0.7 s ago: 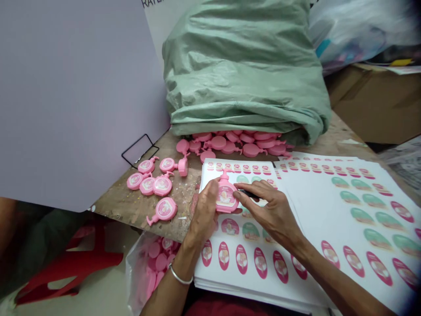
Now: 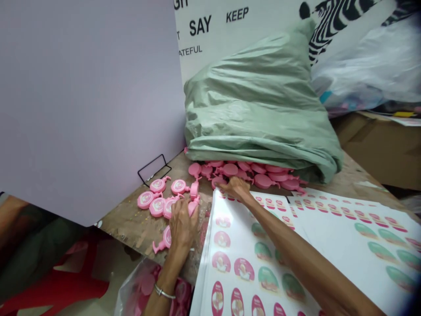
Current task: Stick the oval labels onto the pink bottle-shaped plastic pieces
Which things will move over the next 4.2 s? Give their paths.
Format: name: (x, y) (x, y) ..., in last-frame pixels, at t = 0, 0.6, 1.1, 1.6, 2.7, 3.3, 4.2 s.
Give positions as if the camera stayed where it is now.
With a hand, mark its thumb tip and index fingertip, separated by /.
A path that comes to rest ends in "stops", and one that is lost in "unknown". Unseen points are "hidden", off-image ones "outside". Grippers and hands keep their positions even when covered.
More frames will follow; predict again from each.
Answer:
black tweezers: hidden hidden (240, 215) (236, 223) (239, 220) (240, 212) (256, 242)
pink plastic bottle piece: (192, 208) (195, 216) (198, 224) stops
pink plastic bottle piece: (218, 183) (213, 185) (221, 240) (219, 240) (219, 241) (220, 243) hidden
pink oval label: (223, 221) (223, 221) hidden hidden hidden (223, 219) (231, 244)
left hand: (195, 204)/(194, 199) (215, 197)/(211, 187) (225, 229)/(220, 223) (222, 229)/(220, 227) stops
right hand: (218, 181)/(229, 186) (217, 186)/(220, 183) (238, 213)/(239, 215) (234, 220)/(236, 223) (237, 217)/(239, 222) (229, 212)/(238, 215) (243, 243)/(237, 233)

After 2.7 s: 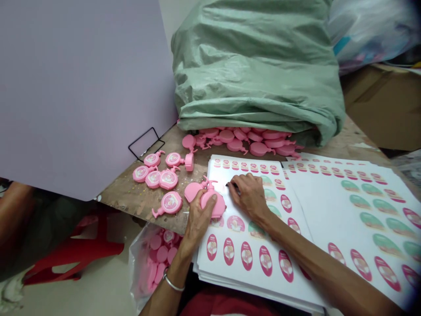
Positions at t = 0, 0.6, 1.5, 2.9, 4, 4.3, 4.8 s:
black tweezers: (232, 185) (234, 178) (247, 201) (248, 199) (195, 147) (235, 146) (239, 188)
pink plastic bottle piece: (213, 204) (213, 205) hidden (222, 200) (182, 170) stops
pink plastic bottle piece: (189, 141) (189, 141) (189, 141) (189, 141) (189, 141) (213, 158) (198, 191)
pink oval label: hidden (217, 186) (223, 204) (221, 200) (182, 169) stops
right hand: (231, 183)/(232, 187) (223, 179)/(232, 181) (235, 202)/(229, 195) (235, 199)/(235, 192) (197, 147)/(194, 149) (225, 146)/(230, 156) (239, 182)/(239, 187)

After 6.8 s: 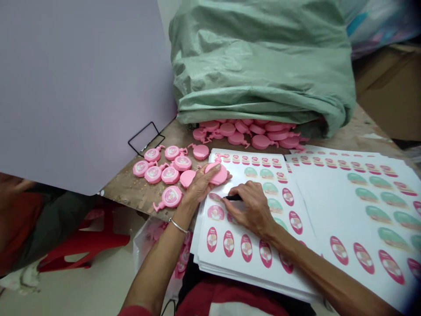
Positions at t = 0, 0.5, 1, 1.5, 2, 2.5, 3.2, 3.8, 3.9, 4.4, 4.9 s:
black tweezers: (232, 197) (253, 175) (251, 178) (251, 178) (251, 178) (251, 177) (263, 160) (254, 154) (252, 153) (247, 150) hidden
pink plastic bottle piece: (216, 173) (224, 180) (225, 181) (226, 180) (225, 179) (226, 179) (228, 182) (170, 171) (172, 171) (189, 178) (189, 178)
pink plastic bottle piece: (201, 152) (201, 152) (201, 152) (201, 152) (201, 152) (201, 152) (201, 152) (201, 152) (201, 152) (201, 152) (191, 164)
pink oval label: (216, 197) (229, 179) (227, 180) (227, 180) (227, 180) (227, 179) (230, 181) hidden hidden hidden hidden
left hand: (224, 165)/(223, 166) (213, 160)/(229, 165) (213, 162)/(232, 166) (214, 161)/(234, 165) (211, 160)/(233, 164) (215, 160)/(234, 164) (239, 182)/(237, 170) (177, 162)/(170, 161) (174, 163)/(168, 160) (151, 170)/(153, 168) (187, 193)/(194, 198)
right hand: (225, 197)/(231, 198) (242, 176)/(238, 171) (239, 178)/(235, 172) (240, 177)/(235, 172) (240, 177)/(235, 171) (240, 176)/(235, 170) (246, 169)/(250, 150) (275, 144)/(279, 145) (275, 146)/(281, 147) (239, 150)/(241, 151) unknown

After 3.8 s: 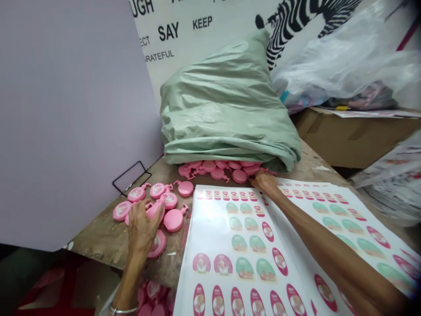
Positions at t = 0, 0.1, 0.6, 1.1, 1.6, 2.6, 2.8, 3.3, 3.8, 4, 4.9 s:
black tweezers: (232, 189) (231, 188) (227, 185) hidden hidden (223, 205) stops
pink plastic bottle piece: (174, 220) (174, 220) (174, 220) (174, 220) (174, 220) (164, 251) (152, 283) hidden hidden hidden hidden
pink plastic bottle piece: (169, 200) (169, 200) (169, 200) (169, 200) (169, 200) (169, 200) (169, 200) (169, 200) (168, 202) (160, 225) hidden
pink plastic bottle piece: (155, 212) (156, 211) (173, 218) (173, 218) (170, 220) (164, 224) (153, 246) hidden hidden hidden hidden
pink plastic bottle piece: (185, 189) (185, 189) (185, 189) (180, 202) (172, 219) (150, 234) (136, 260) hidden hidden hidden hidden
pink plastic bottle piece: (157, 243) (157, 243) (157, 243) (157, 243) (157, 243) (147, 251) (131, 276) hidden hidden hidden hidden
pink plastic bottle piece: (154, 217) (154, 217) (154, 217) (154, 217) (154, 217) (154, 217) (154, 217) (154, 217) (154, 217) (151, 242) hidden
pink plastic bottle piece: (137, 216) (137, 216) (137, 216) (137, 216) (137, 216) (132, 220) (131, 221) (132, 222) (132, 222) (126, 245) hidden
pink plastic bottle piece: (122, 211) (122, 211) (122, 211) (122, 211) (122, 211) (122, 211) (122, 211) (122, 211) (127, 206) (121, 227) hidden
pink plastic bottle piece: (136, 194) (136, 194) (136, 194) (136, 194) (136, 194) (136, 194) (136, 194) (136, 194) (138, 193) (132, 209) hidden
pink plastic bottle piece: (157, 190) (157, 190) (157, 190) (157, 190) (157, 190) (157, 190) (157, 190) (157, 190) (157, 190) (149, 215) hidden
pink oval label: (169, 199) (169, 199) (169, 199) (169, 199) (169, 199) (169, 199) (169, 199) (169, 199) (167, 201) (159, 224) hidden
left hand: (161, 202)/(155, 201) (158, 204)/(152, 200) (134, 213)/(137, 210) (169, 237)/(177, 242) (169, 216)/(171, 218) (130, 213)/(139, 212) (120, 233)/(134, 231) (82, 282)/(100, 273) (123, 185)/(137, 188) (117, 202)/(132, 204) (91, 273)/(108, 269)
right hand: (251, 178)/(254, 178) (251, 179)/(256, 180) (219, 186)/(221, 186) unknown

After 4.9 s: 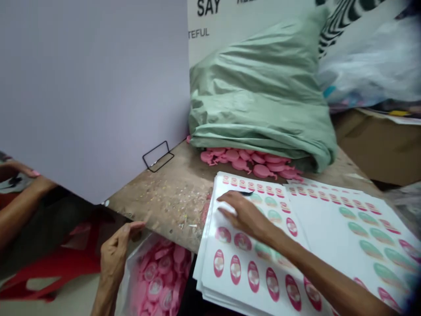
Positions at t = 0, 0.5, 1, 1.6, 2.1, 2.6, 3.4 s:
black tweezers: (244, 194) (261, 195) (268, 203) (279, 215) (277, 232) (266, 231) (259, 238)
pink plastic bottle piece: (207, 157) (207, 157) (206, 167) (217, 204) (215, 218) (219, 215) (231, 239)
left hand: (130, 225)/(140, 226) (205, 161)/(206, 158) (213, 172)/(212, 165) (215, 190)/(223, 197) (221, 210)/(222, 207) (228, 209)/(226, 207) (240, 227)/(237, 225)
right hand: (222, 211)/(214, 207) (265, 198)/(260, 198) unknown

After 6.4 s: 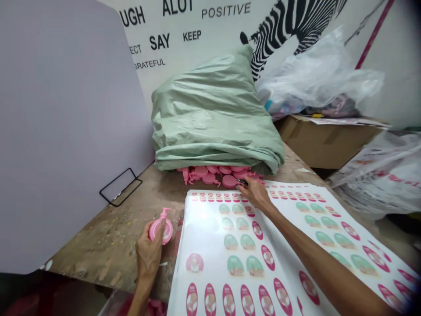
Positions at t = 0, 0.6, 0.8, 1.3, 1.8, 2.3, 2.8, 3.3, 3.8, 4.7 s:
black tweezers: (243, 183) (232, 201) (227, 211) (209, 256) (209, 257) (210, 258) (214, 267) (223, 237) (219, 237) (219, 232)
pink plastic bottle piece: (230, 181) (215, 210) (207, 226) (178, 244) (190, 234) (191, 235) (189, 234) (197, 243) stops
pink oval label: (195, 263) (195, 263) (195, 263) (195, 263) (195, 263) (195, 263) (192, 278) (202, 244) stops
left hand: (164, 221)/(161, 224) (159, 216)/(156, 214) (181, 224)/(185, 221) (183, 238)/(184, 225) (196, 228)/(196, 222) (196, 228)/(197, 224) (195, 226)/(194, 222) (188, 224)/(200, 225) (189, 223)/(203, 225) (206, 243)/(205, 230)

